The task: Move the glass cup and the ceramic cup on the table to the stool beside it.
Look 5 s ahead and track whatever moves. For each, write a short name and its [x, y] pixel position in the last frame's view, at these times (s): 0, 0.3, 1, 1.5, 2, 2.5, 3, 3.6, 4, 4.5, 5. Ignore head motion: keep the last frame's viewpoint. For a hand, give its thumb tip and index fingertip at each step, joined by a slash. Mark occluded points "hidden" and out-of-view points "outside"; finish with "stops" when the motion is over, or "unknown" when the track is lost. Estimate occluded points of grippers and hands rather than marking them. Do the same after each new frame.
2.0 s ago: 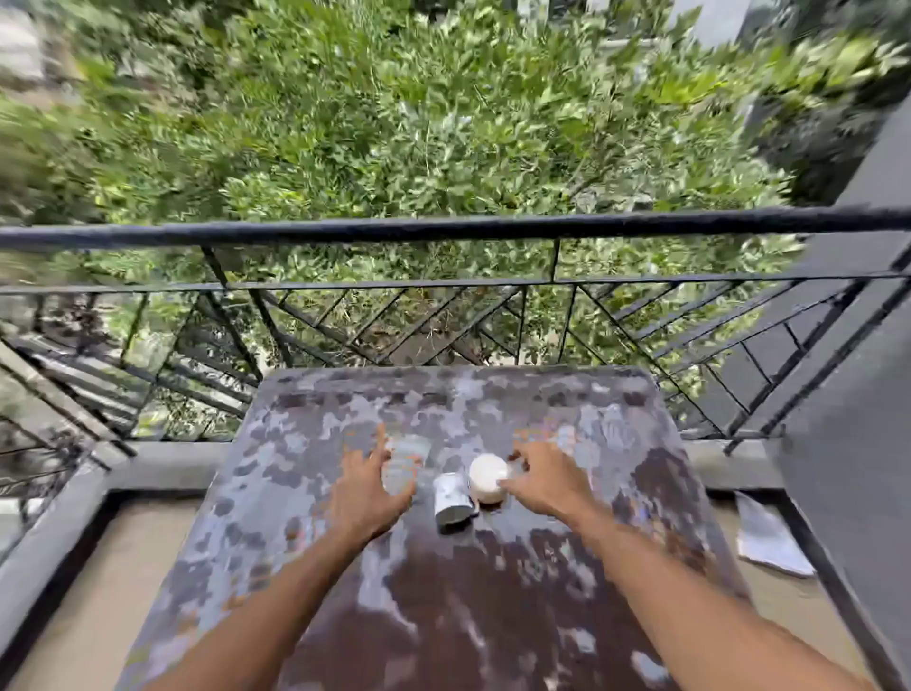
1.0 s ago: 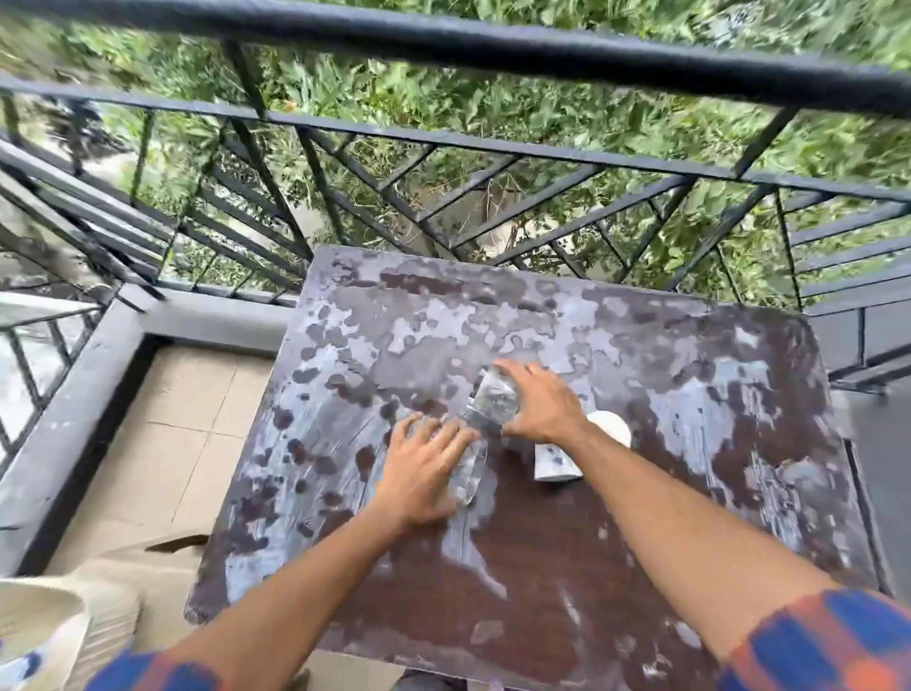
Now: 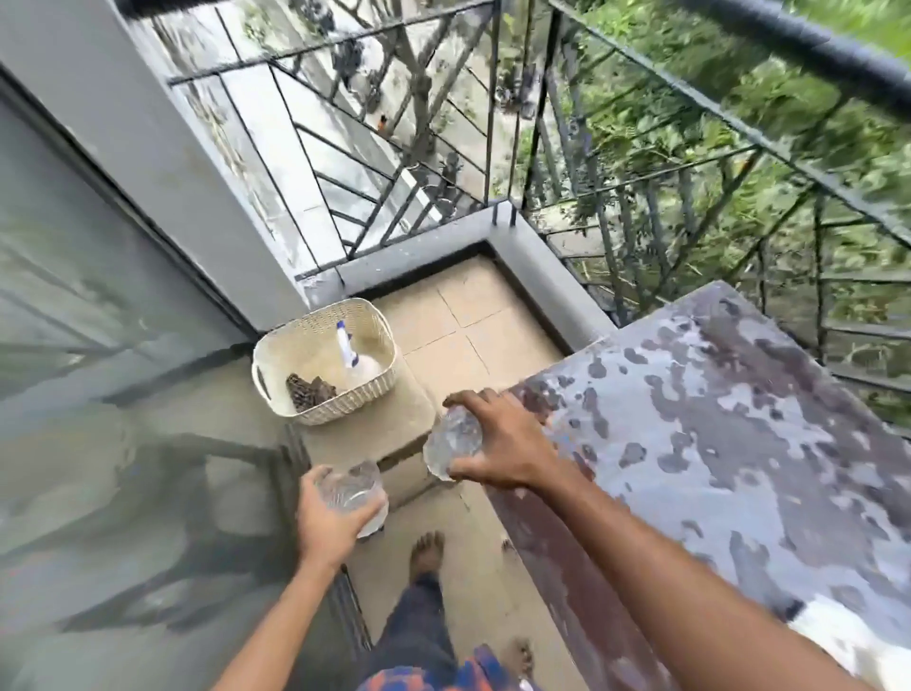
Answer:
clear glass cup: [356, 497] [308, 465] [316, 439] stops
clear glass cup: [453, 442] [376, 426] [363, 431] [357, 432] [350, 430] [350, 430] [350, 430] [350, 430] [350, 430] hidden hidden
white ceramic mug with handle: [833, 637] [833, 637] [833, 637] [833, 637] [833, 637] [833, 637] [823, 624] [685, 535] [409, 441] [352, 431] [364, 424]
cream ceramic cup: [891, 670] [891, 670] [891, 670] [891, 670] [891, 670] [891, 670] [877, 663] [875, 632] [555, 430] [395, 398] [399, 400]
left hand: [391, 500]/[337, 474] [341, 471]/[300, 463] [343, 459]/[305, 438] [338, 462]/[295, 438] [377, 408]/[371, 392] [646, 498]/[654, 487] [879, 683]/[813, 596] [712, 574]/[701, 525] [425, 446]/[405, 428] [358, 438]/[349, 409] [373, 426]/[357, 400]
right hand: [448, 468]/[447, 408] [366, 448]/[371, 403] [369, 451]/[358, 423] [363, 448]/[353, 410] [430, 390]/[430, 382] [784, 650]/[801, 641] outside [850, 625]/[908, 624] [540, 435]/[566, 414] [381, 414]/[402, 387] [391, 418]/[409, 392]

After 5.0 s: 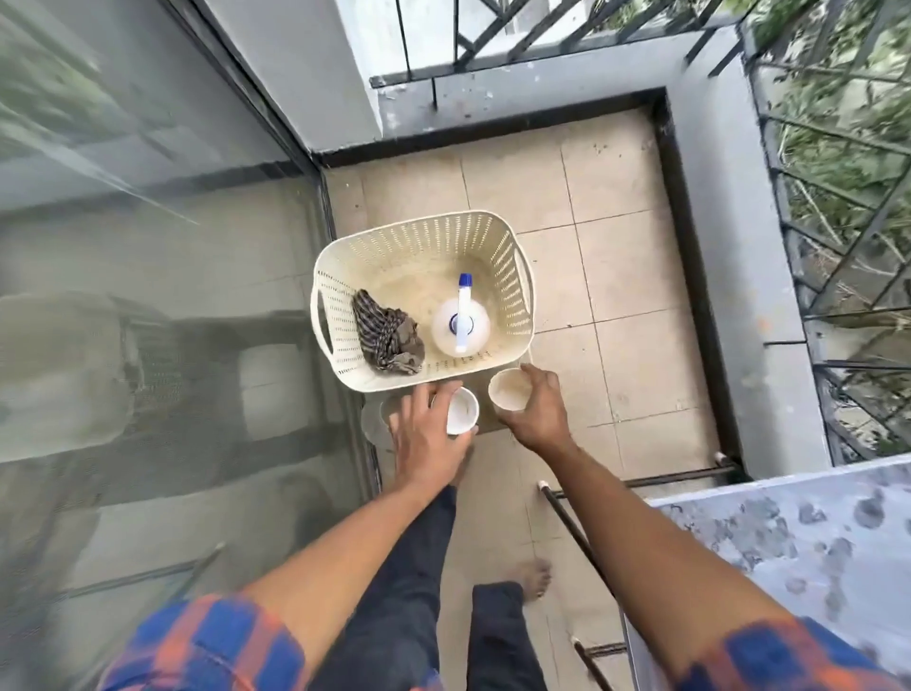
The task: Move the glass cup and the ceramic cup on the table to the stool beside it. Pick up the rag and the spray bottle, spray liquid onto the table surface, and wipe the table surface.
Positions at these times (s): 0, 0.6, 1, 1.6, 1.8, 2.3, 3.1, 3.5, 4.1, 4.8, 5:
dark checkered rag: [387, 336] [387, 336] [387, 336] [389, 333] [391, 331] [391, 333] [392, 284] [501, 294] [677, 552] [617, 515] [642, 528]
white spray bottle with blue nozzle: [461, 323] [461, 323] [461, 323] [461, 323] [461, 323] [457, 323] [482, 294] [669, 418] outside outside outside
left hand: [473, 430]/[457, 384] [471, 429]/[452, 383] [455, 439]/[436, 401] [391, 329]/[363, 318] [402, 320]/[368, 319] [389, 316]/[388, 327] [387, 295]/[391, 267] [499, 285]/[509, 267] [694, 556]/[716, 544] [645, 525]/[640, 499] [670, 536]/[673, 516]
right hand: [495, 412]/[524, 372] [487, 417]/[506, 367] [512, 413]/[539, 366] [483, 366]/[487, 294] [467, 350]/[473, 273] [451, 341]/[461, 282] [462, 236]/[476, 227] [711, 308]/[701, 296] outside outside outside

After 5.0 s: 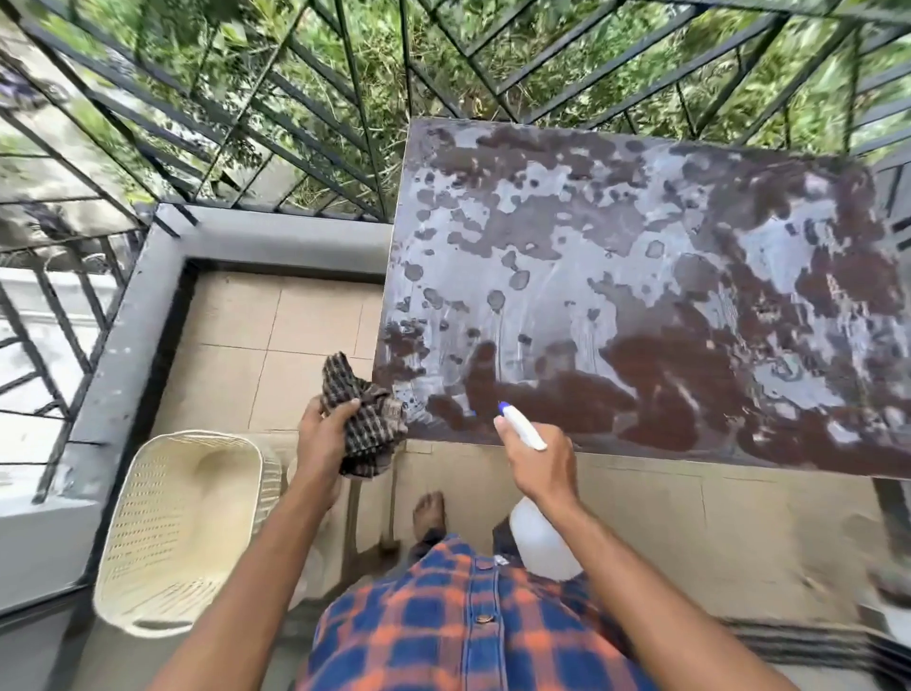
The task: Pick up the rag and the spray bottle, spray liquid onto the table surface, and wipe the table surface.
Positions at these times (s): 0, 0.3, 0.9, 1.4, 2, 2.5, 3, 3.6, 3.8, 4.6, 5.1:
dark checkered rag: [363, 417] [387, 410] [376, 403] [400, 377] [410, 379] [407, 382] [525, 402] [430, 392] [397, 402] [631, 391] [600, 356]
white spray bottle with blue nozzle: [538, 510] [588, 524] [543, 470] [529, 456] [585, 471] [540, 487] [598, 491] [614, 472] [601, 470] [722, 486] [692, 444]
left hand: [357, 406]/[351, 399] [384, 396]/[379, 387] [372, 392]/[368, 383] [395, 366]/[391, 360] [405, 372]/[395, 360] [413, 389]/[404, 352] [541, 402]/[532, 368] [429, 390]/[412, 361] [399, 397]/[371, 379] [645, 393]/[634, 360] [611, 358]/[604, 325]
right hand: [500, 420]/[521, 464] [567, 416]/[569, 454] [516, 364]/[520, 402] [489, 360]/[500, 401] [555, 364]/[557, 394] [500, 394]/[520, 432] [567, 390]/[574, 426] [572, 382]/[579, 416] [552, 384]/[564, 418] [695, 383]/[691, 421] [658, 350]/[658, 386]

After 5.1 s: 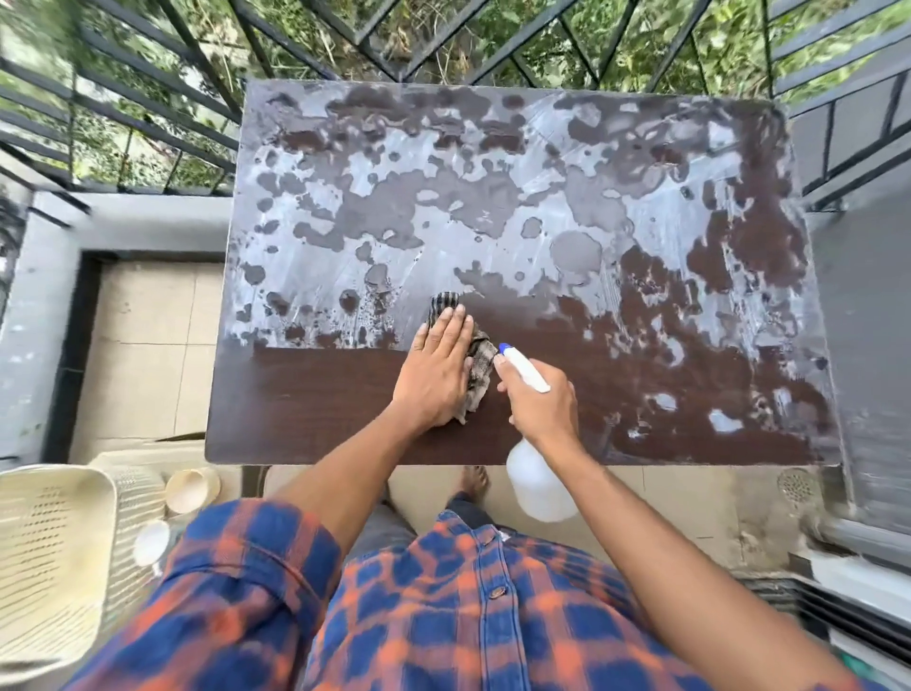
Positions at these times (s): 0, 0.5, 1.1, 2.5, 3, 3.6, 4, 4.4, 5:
dark checkered rag: [460, 355] [276, 360] [254, 334] [494, 234] [323, 231] [265, 260] [267, 206] [327, 175] [492, 159]
white spray bottle with blue nozzle: [537, 453] [435, 443] [356, 396] [504, 368] [442, 370] [323, 357] [333, 311] [387, 282] [492, 270]
left hand: [467, 357]/[465, 319] [275, 353]/[262, 322] [254, 327]/[223, 307] [499, 238]/[500, 205] [327, 225]/[314, 200] [263, 250]/[243, 229] [265, 194]/[249, 174] [333, 164]/[323, 138] [501, 171]/[503, 143]
right hand: [497, 353]/[509, 388] [386, 346]/[406, 382] [295, 308]/[327, 342] [486, 270]/[490, 297] [420, 271]/[424, 293] [278, 255]/[298, 274] [287, 223]/[300, 250] [346, 198]/[354, 227] [479, 184]/[473, 203]

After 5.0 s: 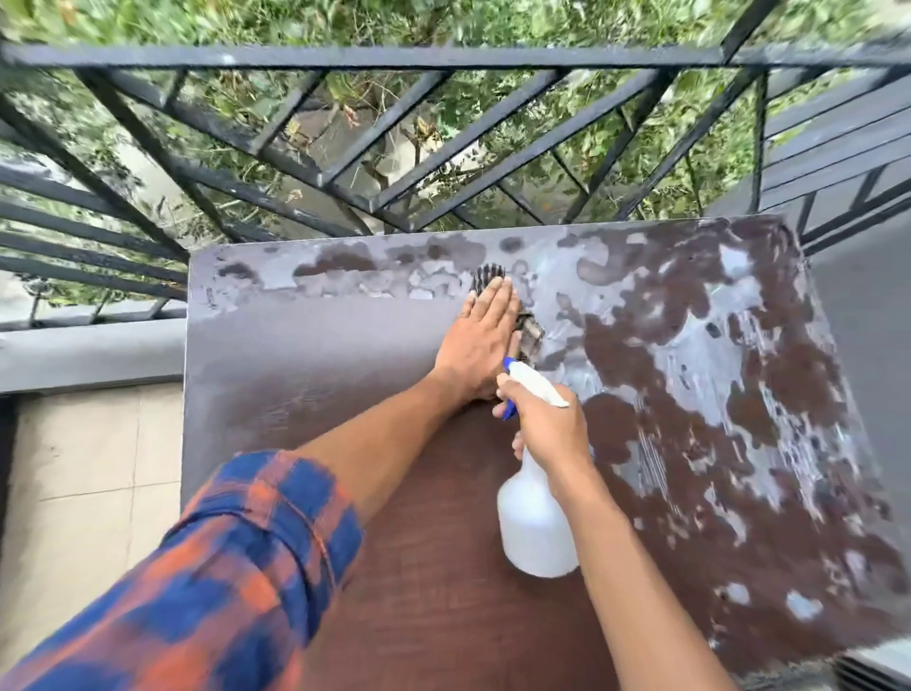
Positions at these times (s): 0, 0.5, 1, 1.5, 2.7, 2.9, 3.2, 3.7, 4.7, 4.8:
dark checkered rag: [503, 316] [465, 270] [240, 291] [234, 300] [486, 261] [502, 283] [538, 371] [580, 565] [639, 627] [671, 623]
white spray bottle with blue nozzle: [537, 493] [525, 417] [449, 421] [413, 423] [536, 441] [551, 471] [594, 541] outside outside outside
left hand: [516, 333]/[511, 295] [474, 263]/[465, 235] [231, 273]/[212, 246] [225, 283]/[192, 267] [498, 254]/[488, 226] [515, 285]/[510, 254] [546, 381]/[545, 347] [582, 588]/[582, 533] [660, 643]/[629, 586] [693, 638]/[660, 581]
right hand: [504, 378]/[498, 398] [493, 310]/[487, 326] [401, 319]/[399, 333] [348, 325]/[354, 345] [519, 330]/[517, 334] [539, 357]/[533, 362] [579, 422]/[571, 434] [636, 617]/[628, 611] [786, 673]/[791, 682] outside

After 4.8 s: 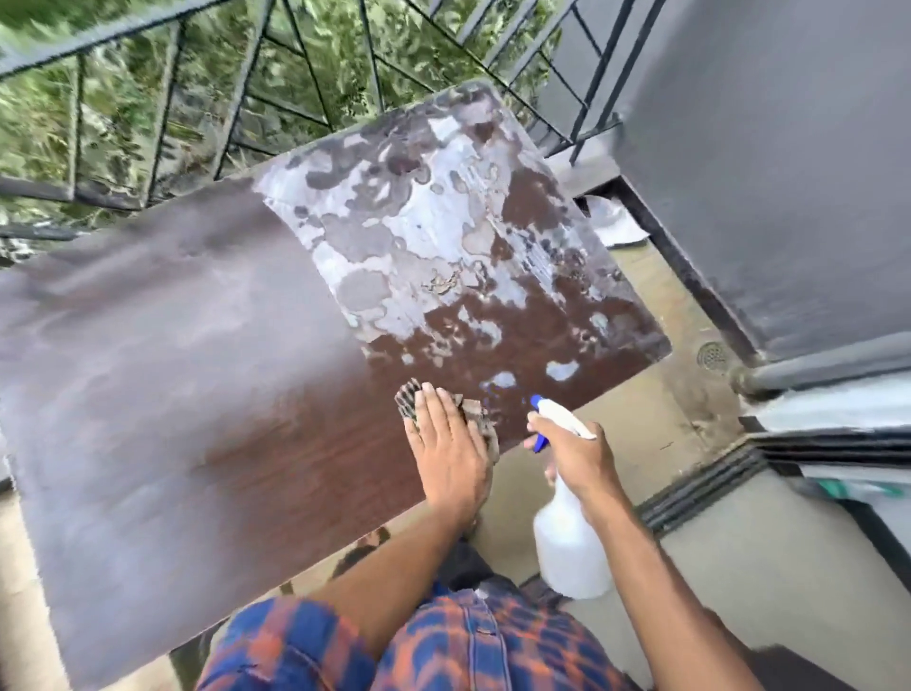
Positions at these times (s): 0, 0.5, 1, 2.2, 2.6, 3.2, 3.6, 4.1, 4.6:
dark checkered rag: [453, 423] [420, 426] [447, 408] [621, 288] [587, 272] [415, 355] [383, 353] [391, 285] [543, 225]
white spray bottle with blue nozzle: [569, 519] [569, 511] [604, 466] [730, 352] [682, 362] [564, 385] [548, 372] [576, 318] [638, 288]
left hand: [468, 426]/[440, 397] [425, 436]/[408, 394] [462, 409]/[430, 381] [650, 298]/[629, 257] [603, 286]/[584, 245] [421, 358]/[391, 327] [388, 357]/[354, 332] [397, 283]/[364, 260] [567, 253]/[543, 207]
right hand: [534, 415]/[532, 415] [544, 406]/[540, 403] [556, 377]/[554, 382] [671, 284]/[676, 303] [630, 286]/[636, 295] [495, 313]/[497, 315] [471, 311]/[471, 308] [502, 269]/[499, 266] [575, 231]/[580, 239]

